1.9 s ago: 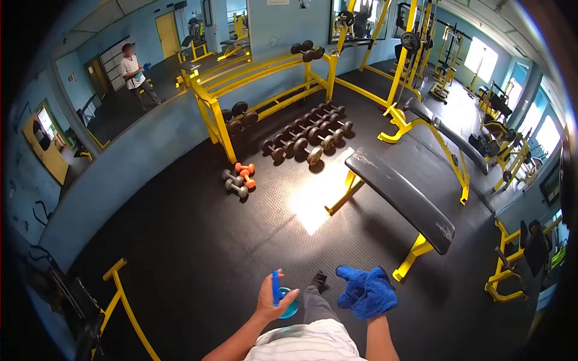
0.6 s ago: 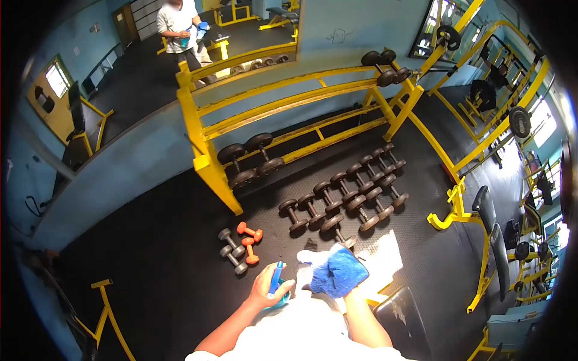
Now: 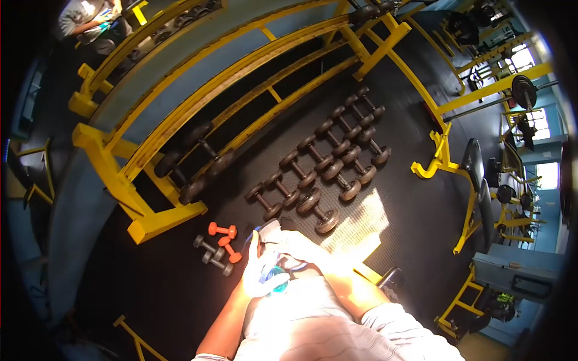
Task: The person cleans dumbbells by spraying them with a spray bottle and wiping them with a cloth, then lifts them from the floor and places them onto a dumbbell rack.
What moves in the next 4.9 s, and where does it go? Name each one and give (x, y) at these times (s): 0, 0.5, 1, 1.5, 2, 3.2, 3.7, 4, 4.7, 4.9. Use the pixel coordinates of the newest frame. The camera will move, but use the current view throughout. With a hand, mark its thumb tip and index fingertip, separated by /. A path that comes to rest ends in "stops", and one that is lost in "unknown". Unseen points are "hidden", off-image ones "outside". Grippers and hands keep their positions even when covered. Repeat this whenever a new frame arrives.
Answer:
teal spray bottle with blue nozzle: (275, 277) (284, 246) (310, 224) (301, 214) (302, 218) (300, 223) (311, 230) (288, 200) (256, 189) (257, 188)
blue and grey cloth: (271, 238) (283, 222) (302, 209) (293, 203) (293, 208) (287, 215) (295, 221) (270, 195) (244, 185) (244, 184)
large black dumbbell: (318, 211) (318, 211) (318, 211) (318, 211) (318, 216) (320, 218) (330, 225) (322, 206) (269, 145) (258, 136)
left hand: (283, 277)/(278, 252) (296, 252)/(295, 234) (314, 225)/(310, 215) (306, 215)/(301, 206) (304, 219)/(300, 211) (302, 226)/(297, 215) (315, 232)/(308, 220) (293, 204)/(284, 192) (262, 188)/(250, 180) (263, 186)/(252, 178)
right hand: (273, 249)/(270, 245) (302, 233)/(294, 231) (320, 222)/(321, 222) (315, 215)/(319, 209) (313, 218)/(318, 211) (313, 216)/(311, 215) (334, 229)/(333, 232) (320, 203)/(319, 206) (263, 144)/(263, 145) (248, 129)/(250, 129)

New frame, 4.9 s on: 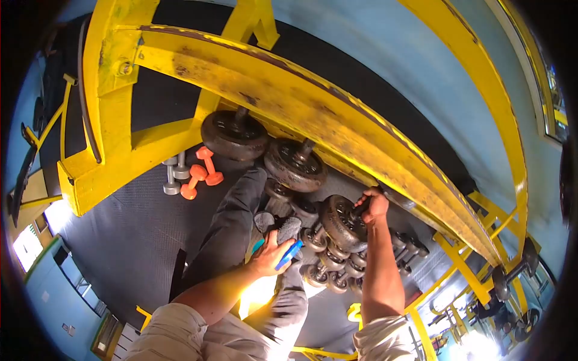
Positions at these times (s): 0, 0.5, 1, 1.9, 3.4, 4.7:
teal spray bottle with blue nozzle: (284, 255) (282, 247) (296, 259) (258, 234) (204, 188) (213, 209)
blue and grey cloth: (281, 227) (278, 220) (300, 229) (305, 275) (214, 138) (265, 159)
large black dumbbell: (359, 211) (352, 199) (365, 181) stops
left hand: (289, 261)/(294, 241) (287, 254)/(291, 231) (301, 268)/(310, 245) (262, 231)/(266, 217) (209, 185)/(203, 170) (216, 201)/(209, 190)
right hand: (367, 189)/(366, 192) (378, 159)/(377, 161) (374, 211)/(379, 209) (318, 286)/(317, 277) (209, 157)/(200, 144) (245, 166)/(242, 155)

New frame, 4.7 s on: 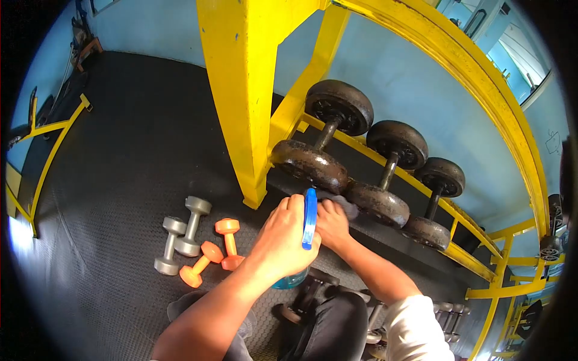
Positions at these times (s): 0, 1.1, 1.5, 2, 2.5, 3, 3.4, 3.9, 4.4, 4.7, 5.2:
teal spray bottle with blue nozzle: (300, 245) (328, 264) (347, 266) (351, 268) (352, 270) (341, 281) (350, 280) (355, 281) (366, 285) (371, 284) (385, 286)
blue and grey cloth: (340, 206) (420, 214) (408, 211) (390, 219) (364, 217) (380, 229) (375, 226) (387, 229) (406, 208) (407, 226) (436, 247)
left hand: (308, 231)/(303, 209) (344, 259)/(349, 234) (365, 260)/(371, 237) (367, 263)/(371, 238) (366, 266)/(372, 241) (359, 275)/(362, 259) (366, 277)/(370, 256) (369, 276)/(375, 252) (379, 279)/(387, 254) (383, 278)/(391, 254) (393, 283)/(404, 263)
right hand: (310, 220)/(308, 206) (388, 224)/(410, 208) (378, 228)/(391, 212) (375, 215)/(397, 219) (376, 220)/(367, 206) (393, 235)/(385, 226) (382, 221)/(383, 222) (395, 231)/(390, 222) (383, 215)/(404, 208) (386, 220)/(410, 220) (438, 249)/(440, 247)

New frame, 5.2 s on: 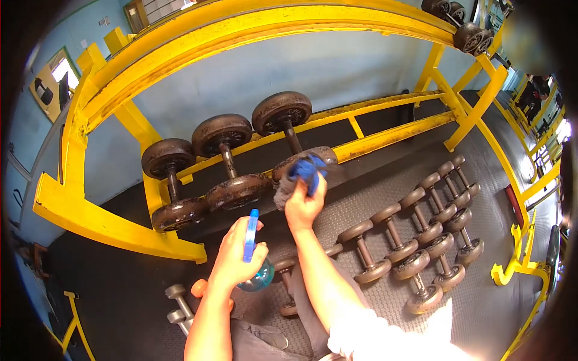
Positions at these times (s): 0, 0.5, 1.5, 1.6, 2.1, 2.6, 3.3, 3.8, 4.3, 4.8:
teal spray bottle with blue nozzle: (254, 256) (263, 253) (274, 232) (275, 236) (279, 237) (278, 237) (280, 240) (276, 237) (270, 230) (271, 222)
blue and grey cloth: (301, 177) (323, 171) (296, 168) (307, 158) (323, 159) (297, 197) (314, 190) (344, 144) (302, 147) (281, 172)
left hand: (262, 248)/(257, 226) (274, 244)/(271, 221) (285, 225)/(282, 203) (284, 228)/(282, 207) (289, 231)/(286, 210) (287, 231)/(285, 209) (288, 233)/(286, 211) (284, 229)/(281, 207) (276, 222)/(270, 199) (277, 221)/(268, 199)
right hand: (301, 177)/(307, 171) (295, 181)/(313, 169) (279, 183)/(283, 168) (315, 160)/(320, 153) (325, 159)/(335, 151) (303, 182)/(295, 182) (301, 190)/(305, 185) (340, 145)/(335, 145) (297, 149)/(307, 149) (270, 165)/(279, 163)

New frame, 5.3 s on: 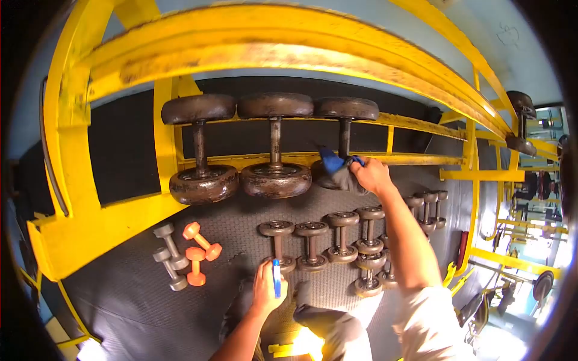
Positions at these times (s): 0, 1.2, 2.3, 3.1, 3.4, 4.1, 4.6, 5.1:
teal spray bottle with blue nozzle: (276, 281) (339, 204) (320, 162) (344, 159) (337, 161) (328, 154) (316, 159) (318, 170)
blue and grey cloth: (340, 170) hidden (306, 122) (349, 128) (373, 130) hidden hidden (328, 121)
left hand: (282, 279)/(275, 263) (342, 205)/(339, 181) (321, 161)/(320, 134) (345, 159)/(343, 134) (338, 160)/(336, 135) (330, 155)/(329, 128) (319, 159)/(317, 132) (322, 165)/(316, 137)
right hand: (350, 165)/(355, 164) (347, 141)/(352, 132) (307, 123)/(309, 119) (347, 128)/(342, 134) (365, 123)/(364, 123) (331, 116)/(346, 96) (360, 111)/(367, 109) (329, 123)/(328, 119)

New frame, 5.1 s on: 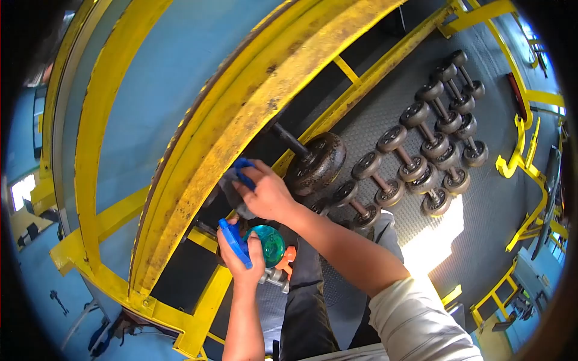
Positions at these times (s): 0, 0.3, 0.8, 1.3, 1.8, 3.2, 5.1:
teal spray bottle with blue nozzle: (250, 245) (243, 254) (249, 247) (223, 269) (222, 277) (224, 289) (231, 293)
blue and grey cloth: (237, 180) (224, 211) (241, 170) (200, 206) (186, 229) (189, 221) (213, 201)
left hand: (252, 236)/(233, 219) (243, 246)/(224, 233) (244, 242)/(233, 232) (226, 268)/(209, 258) (224, 276)/(208, 267) (227, 287)/(214, 279) (234, 291)/(219, 284)
right hand: (236, 187)/(238, 173) (223, 209)/(213, 195) (228, 163)/(224, 152) (210, 208)/(191, 203) (177, 230)/(177, 219) (176, 221)/(172, 209) (215, 203)/(216, 198)

